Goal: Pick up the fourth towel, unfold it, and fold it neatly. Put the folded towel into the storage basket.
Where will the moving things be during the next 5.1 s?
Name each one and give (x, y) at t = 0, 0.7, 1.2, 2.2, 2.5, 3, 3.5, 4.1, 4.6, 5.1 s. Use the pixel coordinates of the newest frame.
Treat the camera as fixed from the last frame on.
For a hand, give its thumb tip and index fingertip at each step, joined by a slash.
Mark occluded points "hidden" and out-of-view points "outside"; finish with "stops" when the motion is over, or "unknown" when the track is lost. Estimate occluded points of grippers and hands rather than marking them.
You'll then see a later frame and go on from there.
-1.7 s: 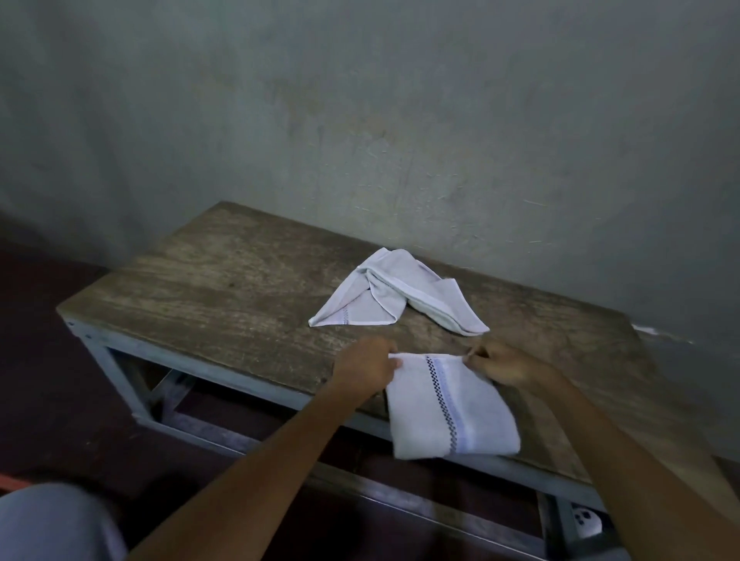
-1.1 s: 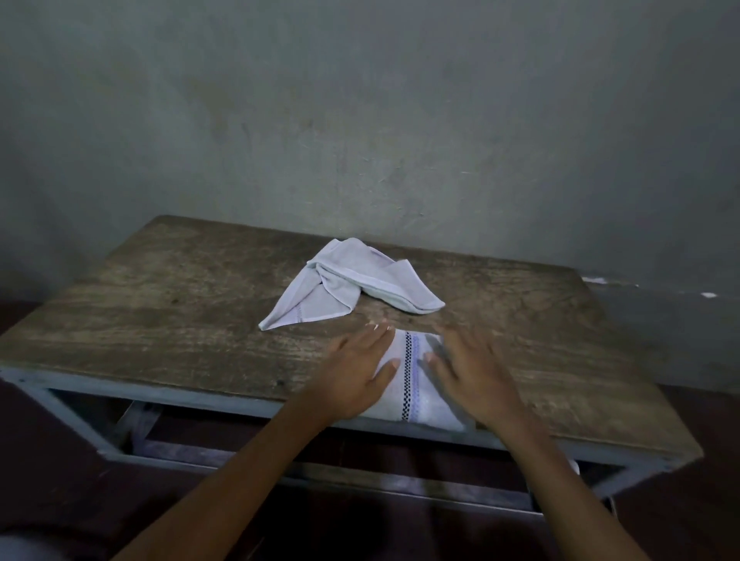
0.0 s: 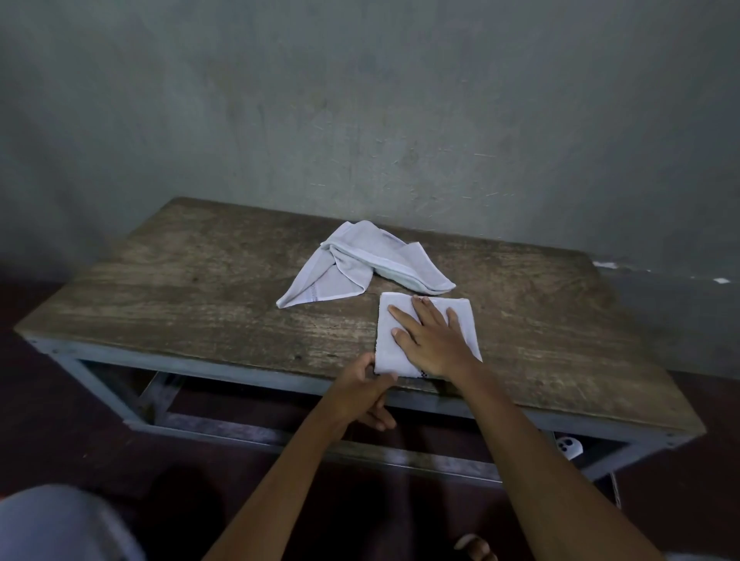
white towel with checkered stripe: (425, 335) (432, 337) (429, 335) (431, 338) (432, 338) (431, 337) (430, 339) (431, 346) (412, 325) (121, 338)
left hand: (398, 373)/(395, 362) (403, 318)/(408, 315) (457, 330)/(449, 300) (453, 328)/(447, 299) (454, 328)/(439, 298) (446, 322)/(435, 298) (412, 333)/(399, 298) (404, 324)/(381, 309) (366, 285)/(352, 271) (67, 279)/(71, 261)
right hand: (396, 330)/(390, 306) (475, 320)/(469, 311) (469, 368)/(475, 359) (467, 364)/(471, 386) (462, 367)/(478, 393) (491, 343)/(500, 369) (446, 317)/(465, 294) (450, 335)/(460, 343) (449, 293)/(450, 295) (246, 254)/(246, 244)

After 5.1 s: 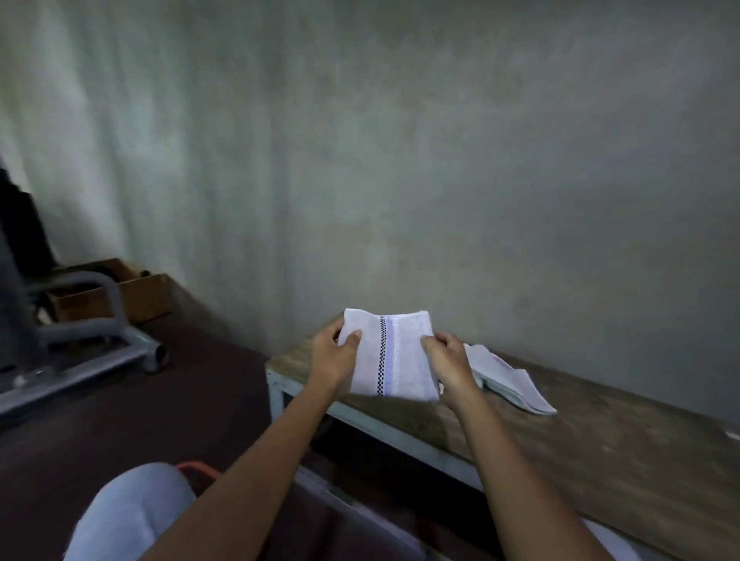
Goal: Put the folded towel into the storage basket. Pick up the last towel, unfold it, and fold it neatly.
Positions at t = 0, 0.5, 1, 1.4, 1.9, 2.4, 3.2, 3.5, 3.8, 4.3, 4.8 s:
white towel with checkered stripe: (390, 355) (154, 388) outside outside outside outside outside hidden hidden hidden hidden
white towel with checkered stripe: (506, 378) (506, 378) (506, 378) (506, 378) (506, 378) (506, 378) (506, 378) (506, 378) (506, 378) (506, 378) (484, 379)
left hand: (356, 334)/(354, 328) (124, 378)/(115, 364) outside outside outside outside (112, 411)/(97, 419) (219, 364)/(207, 365) (335, 362)/(327, 354) (414, 384)/(406, 383) (419, 386)/(412, 390)
right hand: (426, 340)/(425, 336) (216, 357)/(217, 350) (126, 536)/(129, 527) outside outside outside (159, 395)/(175, 387) (252, 363)/(266, 362) (373, 369)/(382, 371) (477, 404)/(482, 411) (454, 396)/(456, 394)

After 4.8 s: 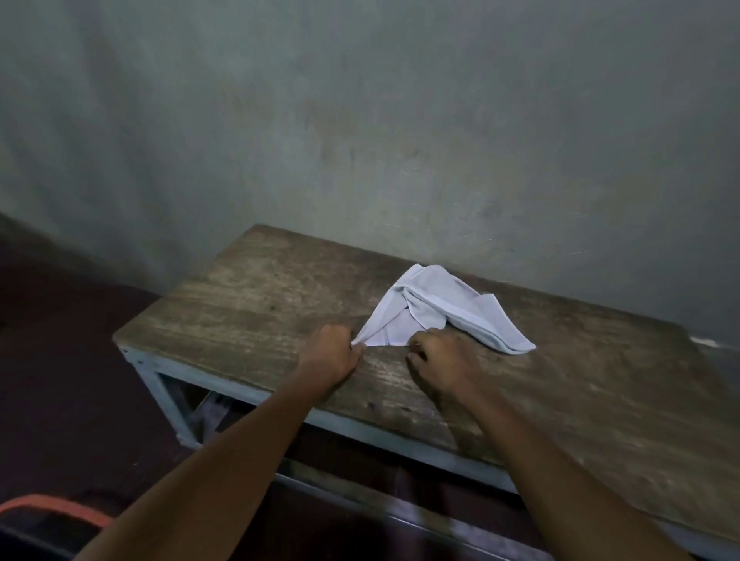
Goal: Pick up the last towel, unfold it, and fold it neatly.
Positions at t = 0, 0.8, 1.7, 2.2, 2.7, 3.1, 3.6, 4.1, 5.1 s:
white towel with checkered stripe: (437, 307) (454, 391) (510, 431) (630, 441) outside outside outside hidden (568, 486)
left hand: (360, 340)/(349, 345) (369, 394)/(366, 405) (473, 362)/(464, 356) (500, 313)/(475, 315) (462, 124)/(434, 148) outside outside/(462, 10) unknown
right hand: (410, 348)/(410, 342) (428, 441)/(428, 416) (483, 350)/(467, 349) (706, 136)/(712, 143) outside outside outside unknown

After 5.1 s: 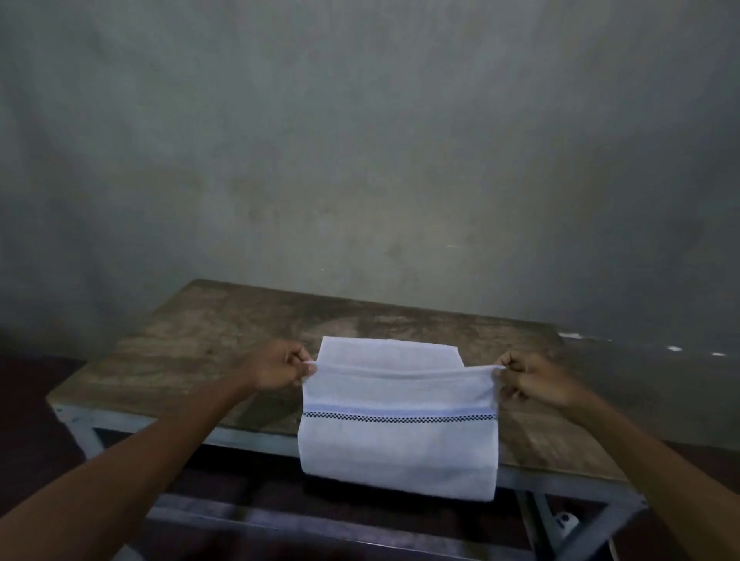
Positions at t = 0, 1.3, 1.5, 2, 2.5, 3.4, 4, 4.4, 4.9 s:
white towel with checkered stripe: (399, 422) (397, 401) (396, 397) (428, 280) (463, 321) (431, 334) (434, 268) (408, 405) (408, 382)
left hand: (314, 365)/(310, 369) (328, 339)/(327, 337) (325, 342)/(326, 337) (333, 213)/(332, 212) (335, 181)/(337, 182) (323, 230)/(321, 231) (323, 251)/(327, 247) (304, 419)/(313, 419) (336, 342)/(337, 342)
right hand: (496, 368)/(497, 375) (451, 350)/(452, 352) (456, 356)/(460, 353) (545, 226)/(548, 235) (625, 200)/(622, 203) (585, 250)/(578, 251) (556, 281)/(547, 278) (520, 445)/(510, 446) (485, 365)/(478, 365)

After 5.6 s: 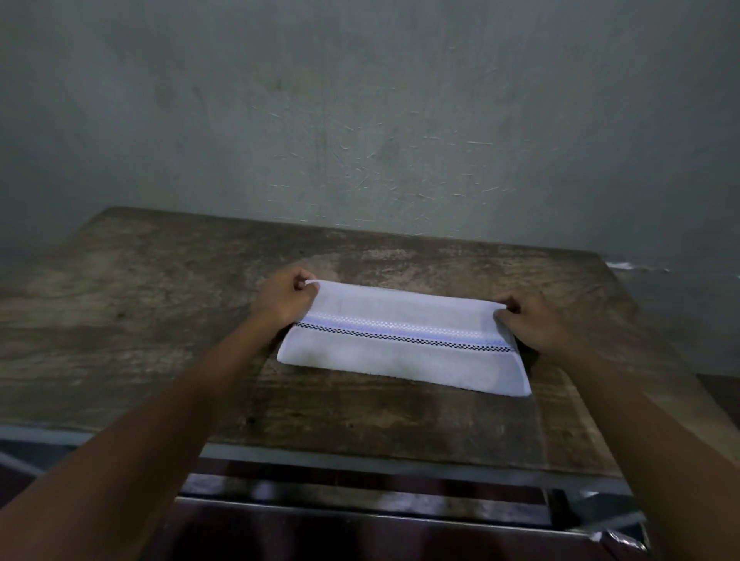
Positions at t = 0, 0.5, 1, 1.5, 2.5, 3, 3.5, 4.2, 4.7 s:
white towel with checkered stripe: (405, 337) (408, 335) (472, 181) (509, 141) (406, 364) (399, 376) (398, 367) (396, 372) (371, 365)
left hand: (314, 281)/(316, 282) (312, 280)/(309, 276) (258, 117)/(256, 92) (225, 42)/(228, 38) (284, 384)/(289, 376) (334, 366)/(341, 332) (344, 367)/(330, 338) (267, 365)/(265, 370) (296, 374)/(275, 385)
right hand: (500, 307)/(492, 305) (521, 322)/(518, 319) (733, 182)/(733, 183) outside (539, 418)/(521, 411) (474, 361)/(474, 361) (447, 369)/(456, 328) (440, 315)/(448, 322) (308, 312)/(312, 309)

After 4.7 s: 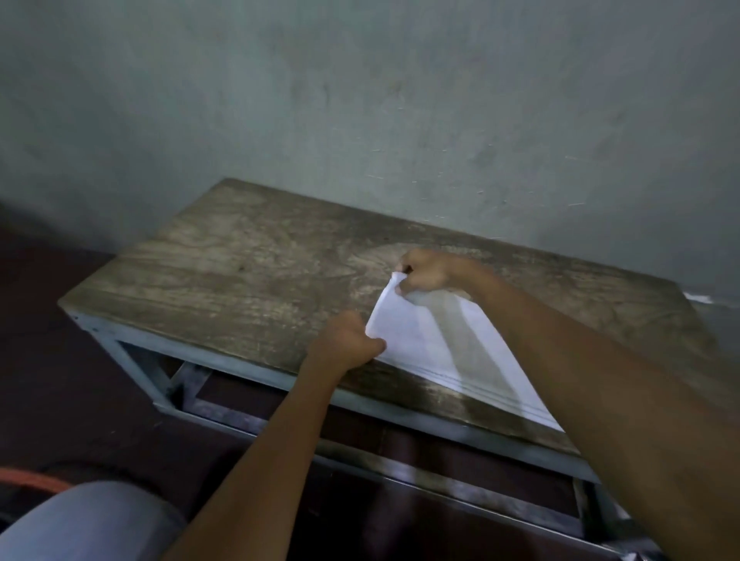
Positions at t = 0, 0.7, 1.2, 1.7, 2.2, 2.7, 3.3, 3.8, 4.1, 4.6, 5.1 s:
white towel with checkered stripe: (449, 345) (553, 364) (543, 365) (551, 370) (533, 379) (534, 372) (538, 368) stops
left hand: (383, 340)/(365, 346) (533, 376)/(530, 364) (582, 423)/(584, 409) (552, 343)/(543, 316) (517, 378)/(490, 343) (524, 354)/(511, 317) (486, 400)/(500, 390) (517, 418)/(509, 406) (516, 412)/(512, 408) (448, 386)/(456, 392) (575, 361)/(565, 328)
right hand: (397, 291)/(399, 289) (574, 301)/(579, 299) (591, 336)/(593, 333) (592, 331)/(595, 328) (544, 350)/(516, 321) (561, 372)/(568, 340) (510, 357)/(508, 322) (511, 357)/(506, 326) (511, 356)/(507, 325) (525, 345)/(517, 321) (613, 405)/(601, 399)

